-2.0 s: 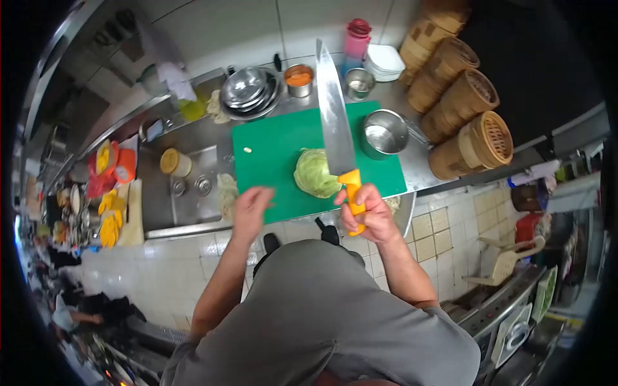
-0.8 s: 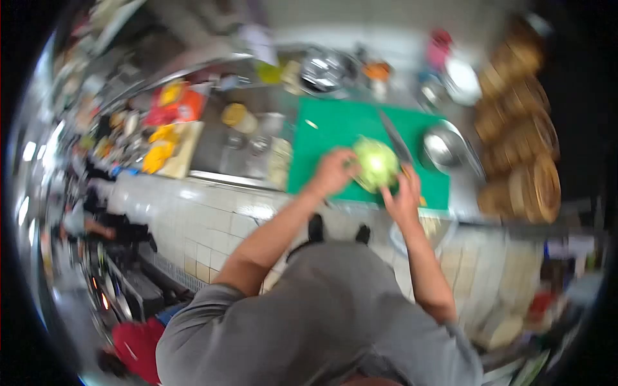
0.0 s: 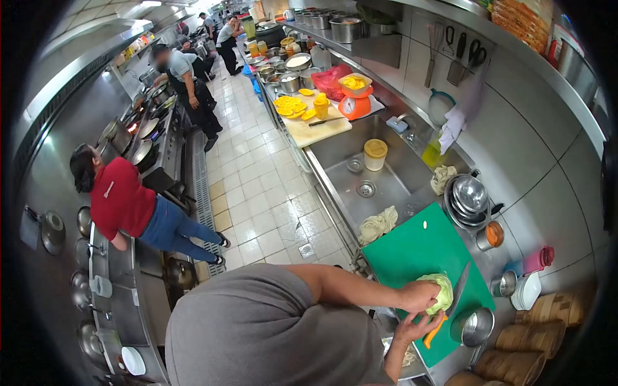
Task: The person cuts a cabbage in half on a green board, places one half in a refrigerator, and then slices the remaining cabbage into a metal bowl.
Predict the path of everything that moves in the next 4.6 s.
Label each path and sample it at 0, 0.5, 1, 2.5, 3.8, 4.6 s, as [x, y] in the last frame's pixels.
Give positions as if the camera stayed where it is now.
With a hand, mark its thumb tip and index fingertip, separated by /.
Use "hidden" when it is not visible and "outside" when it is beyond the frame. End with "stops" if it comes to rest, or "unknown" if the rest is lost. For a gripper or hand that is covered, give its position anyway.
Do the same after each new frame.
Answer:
green cabbage: [435, 293] [438, 291] [436, 298] [403, 280] [398, 271] [433, 287]
loose outer cabbage leaves: hidden hidden [451, 300] [454, 300] [413, 326] [399, 357]
left hand: [433, 301]/[432, 297] [456, 317]/[455, 312] [428, 308]/[447, 292] [392, 281]/[411, 263] [399, 265]/[404, 249] [419, 304]/[444, 280]
right hand: [419, 310]/[424, 313] [450, 307]/[467, 308] [462, 304]/[462, 307] [468, 306]/[477, 300] [426, 332]/[430, 330] [405, 337]/[405, 334]

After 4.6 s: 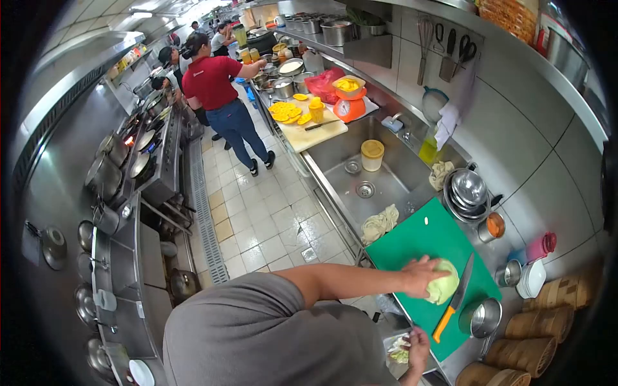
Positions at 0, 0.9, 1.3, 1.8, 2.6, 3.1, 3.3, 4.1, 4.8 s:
chef's knife with orange handle: [456, 300] [456, 300] [456, 300] [463, 303] [450, 352] [466, 334] [455, 319] [462, 326] [445, 335]
green cabbage: [438, 281] [466, 282] [466, 282] [466, 282] [459, 276] [456, 271] stops
left hand: [425, 299]/[449, 273] [457, 261]/[472, 253] outside [452, 328]/[466, 317] [451, 279]/[471, 263] [460, 305]/[463, 298] [475, 308]/[481, 268] [399, 259]/[398, 258] [395, 265]/[408, 250]
right hand: [414, 333]/[414, 330] [441, 344]/[443, 343] [435, 313]/[440, 307] [440, 325]/[453, 314] [419, 375]/[425, 366] [434, 364]/[442, 352] [428, 349]/[433, 340] [449, 336]/[454, 331] [421, 350]/[428, 347]

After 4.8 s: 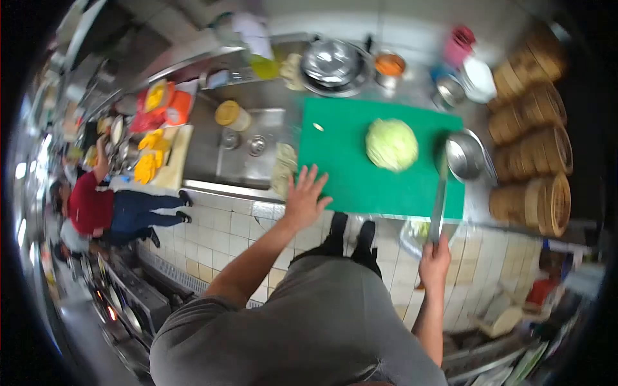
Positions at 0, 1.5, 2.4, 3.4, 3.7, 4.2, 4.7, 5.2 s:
chef's knife with orange handle: [438, 212] [430, 178] [427, 177] [430, 178] [441, 177] [409, 167] [403, 159] [399, 147]
left hand: [327, 198]/[325, 174] [253, 216]/[249, 208] [255, 198]/[247, 189] [357, 173]/[354, 173] [340, 123]/[342, 120] [393, 138]/[394, 132] [393, 140]/[391, 135] [393, 140]/[390, 135]
right hand: [430, 245]/[433, 235] [430, 194]/[435, 184] [429, 197]/[435, 185] [425, 189]/[425, 180] [439, 202]/[443, 190] [415, 208]/[418, 194] [414, 203]/[417, 193] [408, 175]/[411, 168]

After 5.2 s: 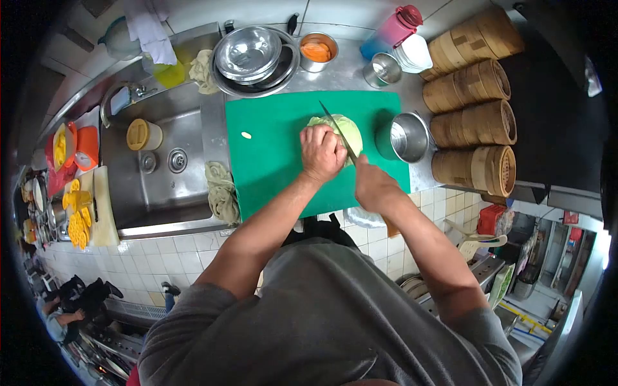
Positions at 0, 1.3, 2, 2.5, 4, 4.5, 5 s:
chef's knife with orange handle: [351, 154] [342, 146] [338, 157] [337, 154] [357, 134] stops
green cabbage: [335, 140] [337, 139] [339, 141] [339, 141] [325, 149] [296, 150] [295, 155]
cabbage half: hidden hidden hidden hidden hidden [344, 151] [362, 143]
left hand: [339, 142]/[335, 138] [338, 141]/[335, 136] [351, 142]/[350, 123] [359, 150]/[362, 138] [338, 156]/[336, 136] [303, 174]/[271, 156] [282, 205]/[255, 188]
right hand: [364, 181]/[365, 171] [349, 182]/[355, 174] [348, 181]/[350, 176] [349, 189]/[350, 181] [337, 165]/[341, 126] [342, 165]/[352, 133] [362, 145]/[382, 121]

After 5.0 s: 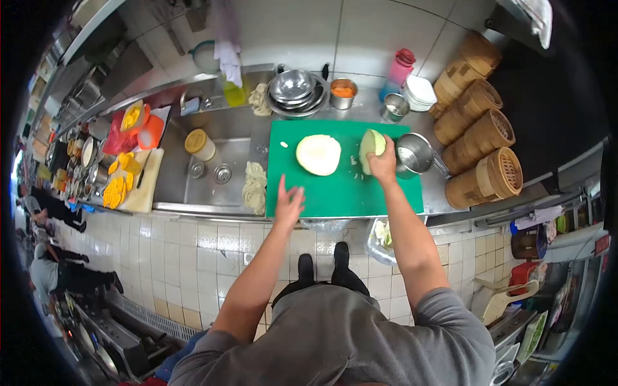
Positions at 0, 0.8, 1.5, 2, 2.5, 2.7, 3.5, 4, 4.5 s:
cabbage half: [372, 152] [415, 275] [485, 292] [512, 247] [537, 229] [542, 227] [550, 215] [545, 175] hidden
lower refrigerator door: hidden hidden [530, 191] [530, 191] [530, 191] [574, 211] [568, 237] [566, 231] [558, 227]
left hand: [301, 189]/[283, 178] [406, 270]/[408, 265] [488, 289]/[484, 290] [515, 243]/[510, 244] [540, 225]/[534, 225] [545, 226]/[540, 223] [553, 212]/[548, 210] [547, 182]/[539, 179] [464, 293]/[454, 297]
right hand: [371, 152]/[386, 133] [428, 278]/[413, 269] [496, 305]/[490, 299] [526, 275]/[523, 272] [560, 240]/[560, 238] [570, 211]/[570, 207] [568, 257]/[568, 258] [564, 257]/[564, 258] [566, 239]/[567, 239]

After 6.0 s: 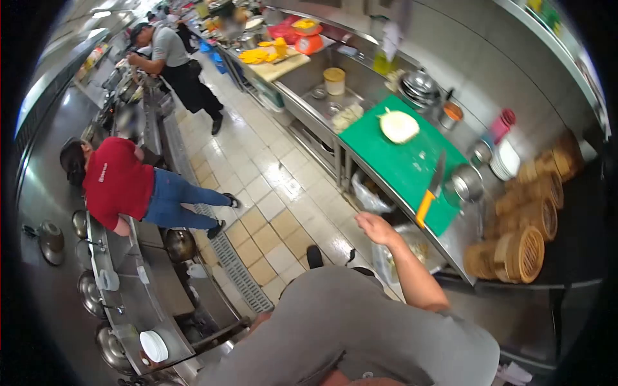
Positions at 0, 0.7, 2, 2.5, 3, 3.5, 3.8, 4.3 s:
chef's knife with orange handle: [434, 186] [434, 186] [434, 186] [436, 181] [421, 174] [406, 157] [406, 157] [403, 162]
green cabbage: [399, 126] [399, 126] [412, 139] [395, 140] [407, 148] stops
left hand: [272, 311]/[273, 312] [313, 147]/[315, 146] [400, 117]/[396, 123] [386, 126]/[387, 117] [396, 144]/[407, 129] [405, 142]/[412, 137] stops
right hand: [359, 219]/[358, 217] [417, 166]/[417, 163] [404, 141]/[424, 139] [418, 198]/[435, 189] [410, 179]/[416, 181] [397, 169]/[401, 169] stops

